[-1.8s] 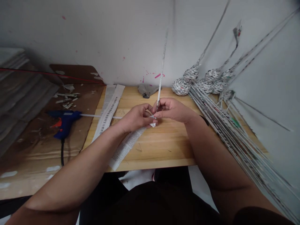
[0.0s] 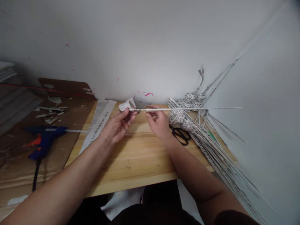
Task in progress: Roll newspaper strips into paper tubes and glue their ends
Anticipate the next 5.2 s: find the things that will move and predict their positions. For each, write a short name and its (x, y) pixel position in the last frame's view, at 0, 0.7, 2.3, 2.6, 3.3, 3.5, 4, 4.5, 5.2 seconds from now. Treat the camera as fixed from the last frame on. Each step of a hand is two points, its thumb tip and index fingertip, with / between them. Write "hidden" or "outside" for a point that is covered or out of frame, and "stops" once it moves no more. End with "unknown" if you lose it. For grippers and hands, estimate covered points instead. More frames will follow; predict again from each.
rolled newspaper tube with strip end: (173, 109) (179, 110) (162, 121) (162, 119) (161, 120) (164, 124) (166, 132) (166, 130) (165, 133)
left hand: (129, 110)/(130, 108) (120, 102)/(119, 103) (116, 100)/(115, 102) (116, 101)/(118, 101) (123, 105)/(122, 105) (128, 109)/(126, 109) (129, 111)/(126, 112) (130, 111)/(130, 112) (128, 109)/(128, 110)
right hand: (147, 114)/(147, 107) (185, 119)/(183, 112) (130, 107)/(131, 102) (131, 107)/(134, 110) (128, 119)/(120, 108) (133, 116)/(133, 112) (136, 116)/(135, 117) (135, 117)/(136, 120) (134, 118)/(135, 121)

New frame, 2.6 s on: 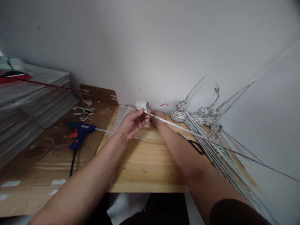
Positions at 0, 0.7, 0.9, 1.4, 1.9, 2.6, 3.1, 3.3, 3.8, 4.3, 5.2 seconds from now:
rolled newspaper tube with strip end: (183, 129) (181, 130) (181, 134) (182, 142) (182, 140) (181, 143) stops
left hand: (145, 110)/(145, 109) (147, 113)/(145, 113) (149, 117)/(147, 117) (148, 118)/(147, 119) (149, 118)/(149, 119) (149, 117)/(148, 117) (148, 116)/(147, 116) (148, 117)/(147, 117) (147, 116)/(147, 116) stops
right hand: (147, 115)/(149, 117) (152, 125)/(147, 115) (153, 123)/(153, 119) (155, 123)/(154, 124) (154, 124)/(154, 127) (153, 125)/(153, 128) (153, 126)/(153, 129) (153, 126)/(153, 130) (152, 127)/(152, 129) stops

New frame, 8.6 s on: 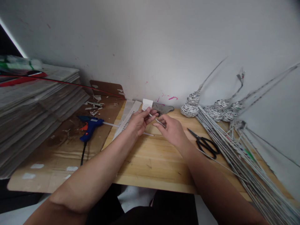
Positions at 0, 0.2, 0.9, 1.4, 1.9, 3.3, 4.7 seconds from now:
rolled newspaper tube with strip end: (191, 145) (191, 145) (191, 145) (191, 144) (194, 147) outside outside
left hand: (150, 109)/(152, 110) (151, 109)/(151, 110) (150, 109)/(152, 109) (151, 109)/(152, 111) (152, 108)/(154, 109) (56, 203)/(61, 184) (34, 213)/(37, 204)
right hand: (156, 122)/(158, 123) (158, 121)/(159, 126) (157, 121)/(158, 123) (156, 123)/(158, 122) (159, 120)/(159, 123) outside/(81, 221) (47, 215)/(60, 217)

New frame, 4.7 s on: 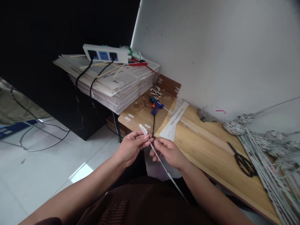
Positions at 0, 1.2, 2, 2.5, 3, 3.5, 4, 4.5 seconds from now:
rolled newspaper tube with strip end: (164, 167) (154, 162) (158, 168) (161, 167) (165, 166) stops
blue hot glue gun: (157, 106) (156, 105) (156, 84) (177, 114) (184, 138) stops
left hand: (149, 137)/(146, 134) (139, 137)/(135, 135) (142, 139)/(138, 138) (143, 132)/(140, 132) (152, 132)/(150, 130) (155, 133)/(154, 131) stops
right hand: (154, 141)/(151, 147) (151, 106)/(156, 113) (170, 92)/(160, 100) (170, 131)/(162, 122) (179, 151)/(170, 147) (180, 149)/(173, 150) (179, 148)/(173, 151) (180, 145)/(173, 151)

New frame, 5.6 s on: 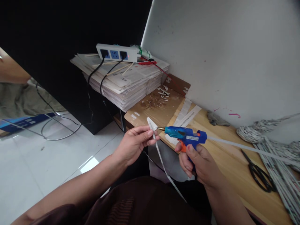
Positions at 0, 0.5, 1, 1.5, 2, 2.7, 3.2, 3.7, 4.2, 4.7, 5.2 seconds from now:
rolled newspaper tube with strip end: (163, 165) (162, 164) (162, 165) (162, 165) (160, 164) (158, 164) stops
blue hot glue gun: (188, 137) (183, 136) (184, 137) (180, 139) (182, 141) (184, 141) (187, 140) (184, 137) (181, 136) (178, 135) (178, 137)
right hand: (185, 144)/(176, 151) (179, 143)/(171, 149) (180, 145)/(171, 149) (173, 146)/(167, 148) (175, 149)/(169, 150) (176, 148)/(171, 149) (180, 147)/(172, 149) (180, 142)/(172, 148) (180, 144)/(170, 149) (175, 139)/(166, 147) (176, 142)/(166, 148)

